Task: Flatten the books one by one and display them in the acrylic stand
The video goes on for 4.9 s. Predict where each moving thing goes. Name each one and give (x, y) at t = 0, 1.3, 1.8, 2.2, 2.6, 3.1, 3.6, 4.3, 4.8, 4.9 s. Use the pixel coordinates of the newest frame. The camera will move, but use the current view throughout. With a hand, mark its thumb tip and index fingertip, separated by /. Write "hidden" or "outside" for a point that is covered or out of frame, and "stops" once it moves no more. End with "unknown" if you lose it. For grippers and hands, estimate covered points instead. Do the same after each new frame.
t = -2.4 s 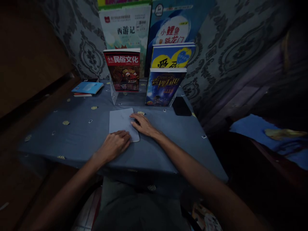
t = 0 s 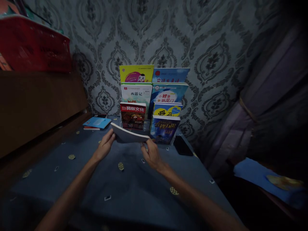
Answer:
gray book: (129, 135) (132, 119) (133, 119) (133, 118) (133, 119) (133, 119) (133, 119) (133, 116) stops
light blue book with girl on cover: (97, 122) (97, 122) (97, 122) (97, 122) (97, 122) (97, 122) (97, 122) (99, 122) (98, 129) (98, 130)
left hand: (116, 133)/(118, 128) (121, 115)/(123, 115) (123, 115)/(122, 115) (122, 114)/(123, 115) (122, 114)/(123, 116) (122, 114)/(123, 116) (122, 117)/(123, 115) (104, 128)/(104, 124) (99, 137)/(101, 133) (98, 139)/(101, 135)
right hand: (142, 143)/(138, 144) (139, 123)/(141, 116) (138, 122)/(145, 115) (138, 122)/(144, 114) (137, 123)/(144, 114) (137, 123)/(144, 114) (137, 126)/(145, 117) (134, 161)/(131, 151) (133, 161)/(128, 155) (133, 161)/(128, 155)

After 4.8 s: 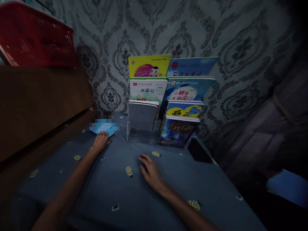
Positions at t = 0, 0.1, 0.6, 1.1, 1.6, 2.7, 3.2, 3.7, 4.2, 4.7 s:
light blue book with girl on cover: (104, 128) (104, 129) (104, 139) (117, 156) (140, 180) (156, 184) (186, 192) (195, 198) (192, 195) (192, 195)
left hand: (105, 137)/(107, 133) (104, 139)/(107, 135) (101, 151)/(106, 145) (110, 176)/(119, 166) (124, 211)/(139, 199) (150, 204)/(153, 179) (187, 221)/(183, 188) (174, 171)/(177, 166) (172, 172)/(177, 169) (172, 172)/(175, 167)
right hand: (142, 166)/(137, 158) (141, 166)/(136, 159) (141, 167)/(136, 160) (144, 164)/(139, 158) (143, 167)/(138, 162) (158, 175)/(153, 166) (188, 183)/(180, 172) (182, 176)/(174, 159) (178, 175)/(175, 158) (191, 175)/(188, 162)

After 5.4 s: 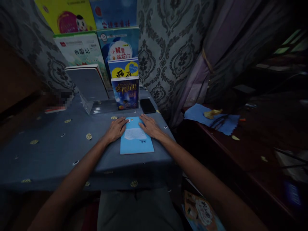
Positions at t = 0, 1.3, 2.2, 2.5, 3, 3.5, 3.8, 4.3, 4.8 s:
light blue book with girl on cover: (136, 135) (136, 135) (138, 154) (139, 163) (133, 149) (131, 123) (130, 125) (131, 130) (131, 132)
left hand: (125, 125)/(129, 120) (125, 125)/(129, 121) (124, 145)/(128, 137) (116, 177)/(129, 165) (116, 153)/(122, 146) (112, 114)/(122, 116) (116, 116)/(117, 116) (117, 124)/(117, 121) (120, 125)/(122, 122)

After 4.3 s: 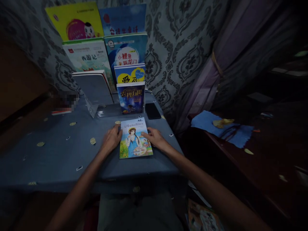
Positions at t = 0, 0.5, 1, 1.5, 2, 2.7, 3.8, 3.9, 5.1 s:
light blue book with girl on cover: (135, 137) (135, 139) (135, 139) (135, 139) (135, 139) (135, 139) (135, 139) (135, 139) (117, 139)
left hand: (121, 130)/(121, 126) (124, 131)/(126, 127) (125, 131)/(126, 127) (137, 131)/(140, 127) (144, 160)/(153, 157) (119, 124)/(124, 120) (122, 127)/(126, 124) (122, 128)/(127, 125) (131, 134)/(127, 127)
right hand: (140, 134)/(142, 133) (135, 132)/(129, 125) (145, 127)/(138, 120) (146, 125)/(140, 120) (146, 125)/(140, 119) (128, 134)/(122, 131) (141, 124)/(137, 120) (141, 124)/(136, 120) (141, 131)/(136, 129)

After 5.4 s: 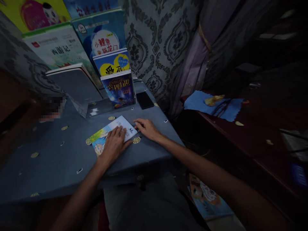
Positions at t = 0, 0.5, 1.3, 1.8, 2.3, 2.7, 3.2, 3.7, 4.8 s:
light blue book with girl on cover: (113, 136) (113, 135) (114, 138) (128, 131) stops
left hand: (130, 140)/(126, 130) (127, 134)/(126, 135) (106, 135)/(106, 132) (118, 137)/(119, 134) (121, 138)/(119, 131) (136, 150)/(137, 140) (135, 148)/(137, 140) (135, 148)/(137, 139) (122, 139)/(123, 132)
right hand: (135, 124)/(131, 122) (136, 123)/(130, 121) (134, 127)/(129, 126) (137, 122)/(133, 120) (139, 124)/(139, 129) (136, 128)/(134, 130) (134, 131)/(133, 135) (134, 132)/(133, 136) (140, 147)/(135, 146)

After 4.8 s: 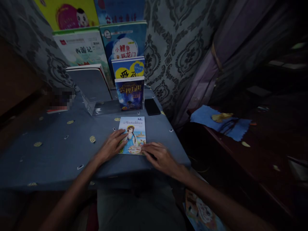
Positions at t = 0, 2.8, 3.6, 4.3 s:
left hand: (126, 141)/(128, 134) (122, 126)/(124, 120) (121, 125)/(124, 120) (126, 136)/(126, 128)
right hand: (144, 152)/(139, 150) (139, 115)/(138, 111) (140, 124)/(138, 120) (140, 161)/(134, 146)

